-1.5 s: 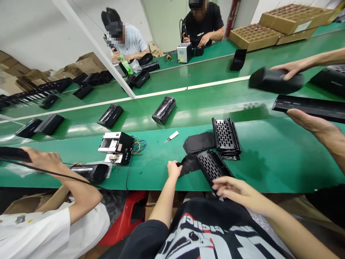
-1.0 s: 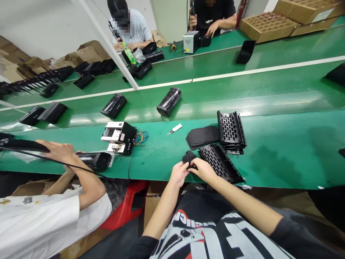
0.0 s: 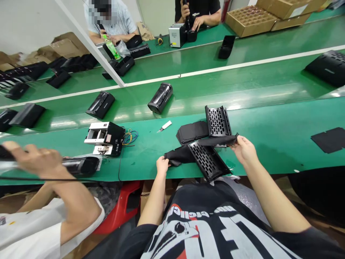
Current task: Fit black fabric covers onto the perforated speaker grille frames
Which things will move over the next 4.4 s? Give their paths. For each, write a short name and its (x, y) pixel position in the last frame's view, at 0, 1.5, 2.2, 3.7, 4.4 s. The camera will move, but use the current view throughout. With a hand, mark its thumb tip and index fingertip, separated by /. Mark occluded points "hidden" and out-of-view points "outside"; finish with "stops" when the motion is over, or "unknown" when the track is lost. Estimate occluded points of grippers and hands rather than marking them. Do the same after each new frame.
black perforated grille frame: (209, 161) (209, 161) (209, 161) (209, 161) (202, 139)
black mesh fabric cover: (208, 144) (217, 161) (250, 191) (203, 154) (201, 141)
left hand: (169, 160)/(169, 157) (200, 151)/(200, 148) (195, 147)/(192, 144) (192, 149)/(190, 147) (181, 139)/(182, 142)
right hand: (237, 137)/(236, 139) (232, 159)/(227, 161) (252, 172)/(262, 182) (209, 160)/(206, 160) (216, 144)/(215, 144)

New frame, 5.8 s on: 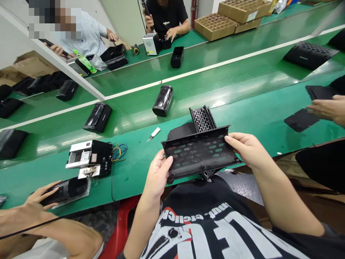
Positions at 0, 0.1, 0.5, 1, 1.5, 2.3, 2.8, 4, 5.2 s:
black perforated grille frame: (199, 153) (200, 153) (200, 148) (237, 118) (233, 123) (227, 124) stops
black mesh fabric cover: (199, 155) (200, 154) (201, 148) (237, 118) (233, 123) (227, 124) stops
black mesh fabric cover: hidden hidden hidden (171, 171) (171, 171) (175, 164) (181, 166) (213, 152) (203, 158)
left hand: (173, 157)/(173, 149) (173, 157)/(173, 149) (176, 151)/(177, 145) (173, 145)/(171, 143) (171, 144)/(165, 142) (173, 161)/(173, 160) (183, 168)/(181, 165) (174, 159)/(170, 154) (178, 155)/(177, 145)
right hand: (226, 139)/(224, 144) (226, 141)/(222, 143) (227, 142)/(225, 146) (246, 128)/(246, 133) (237, 132)/(237, 134) (180, 168)/(180, 167) (180, 164)/(187, 167) (216, 142)/(209, 144) (225, 145)/(224, 158)

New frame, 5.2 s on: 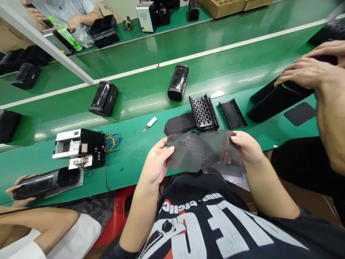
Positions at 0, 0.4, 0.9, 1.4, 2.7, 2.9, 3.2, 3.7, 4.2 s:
black perforated grille frame: (201, 151) (201, 151) (201, 151) (201, 151) (201, 151) (201, 151) (201, 151) (202, 150) (209, 144)
black mesh fabric cover: (202, 151) (212, 148) (191, 142) (185, 142) (199, 152) (195, 152) (196, 153) (197, 153) (201, 149)
left hand: (175, 148)/(175, 137) (211, 179)/(199, 136) (176, 132)/(191, 121) (161, 138)/(171, 120) (185, 139)/(186, 129) (187, 139)/(189, 138) (185, 139)/(184, 134) (183, 139)/(184, 137) (173, 143)/(170, 136)
right hand: (231, 139)/(227, 152) (221, 140)/(218, 156) (238, 127)/(219, 118) (211, 149)/(206, 145) (217, 152)/(215, 153) (207, 155)/(206, 157) (209, 161)/(210, 166) (207, 159)/(209, 166) (236, 142)/(239, 147)

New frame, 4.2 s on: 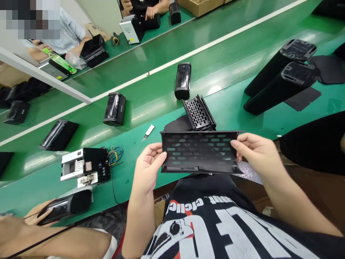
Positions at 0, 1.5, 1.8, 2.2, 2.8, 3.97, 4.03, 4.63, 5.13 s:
black perforated grille frame: (200, 152) (185, 152) (173, 152) (183, 150) (189, 143) (188, 146) (191, 142) (227, 113) (222, 116)
black mesh fabric cover: (200, 153) (202, 136) (214, 125) (185, 151) (188, 145) (187, 148) (190, 144) (227, 114) (222, 117)
left hand: (166, 154)/(163, 146) (157, 152)/(169, 150) (158, 148)/(165, 145) (166, 146)/(175, 146) (170, 151)/(161, 141) (156, 153)/(156, 144) (155, 151)/(158, 143) (168, 161)/(160, 160) (162, 158)/(163, 158)
right hand: (230, 143)/(235, 148) (221, 124)/(229, 130) (209, 121)/(214, 126) (191, 139)/(192, 135) (210, 130)/(208, 118) (216, 128)/(212, 123) (218, 127)/(215, 122) (233, 123)/(234, 121) (210, 138)/(208, 134)

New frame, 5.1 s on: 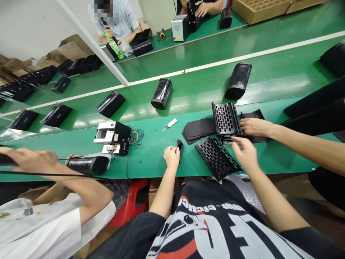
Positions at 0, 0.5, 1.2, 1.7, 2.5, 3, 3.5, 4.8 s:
black mesh fabric cover: (180, 148) (187, 156) (189, 147) (172, 144) (191, 135) (212, 147) (221, 152) (218, 153)
black mesh fabric cover: hidden hidden (207, 143) (195, 134) (197, 129) (199, 125) stops
left hand: (177, 149)/(178, 150) (189, 150)/(188, 152) (178, 145)/(177, 147) (168, 145)/(168, 141) (186, 141)/(184, 129) (189, 143)/(185, 136) (199, 143)/(197, 138) (198, 146)/(204, 145)
right hand: (233, 144)/(231, 139) (188, 157)/(189, 153) (218, 138)/(215, 140) (201, 128)/(200, 133) (206, 143)/(205, 141) (235, 138)/(235, 136) (247, 143)/(252, 149) (235, 167)/(229, 162)

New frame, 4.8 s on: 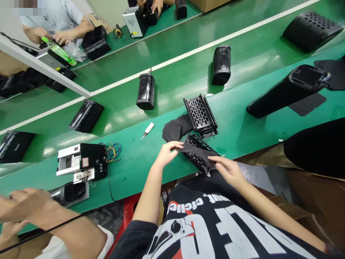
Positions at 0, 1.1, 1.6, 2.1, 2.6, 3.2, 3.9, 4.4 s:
black perforated grille frame: (202, 153) (203, 153) (206, 146) (207, 158) (206, 162) (205, 161) (201, 165) (163, 155)
black mesh fabric cover: (198, 153) (199, 157) (206, 148) (207, 158) (206, 163) (205, 162) (201, 165) (215, 127)
left hand: (179, 150)/(184, 148) (185, 144)/(184, 144) (178, 144)/(173, 149) (168, 158)/(161, 165) (164, 161)/(162, 164) (167, 160)/(168, 153) (166, 155)/(173, 157) (150, 148)/(157, 149)
right hand: (216, 164)/(210, 159) (211, 163)/(214, 166) (234, 147)/(230, 139) (244, 147)/(237, 134) (241, 150)/(235, 136) (240, 149)/(234, 136) (236, 145)/(227, 140) (221, 118)/(224, 127)

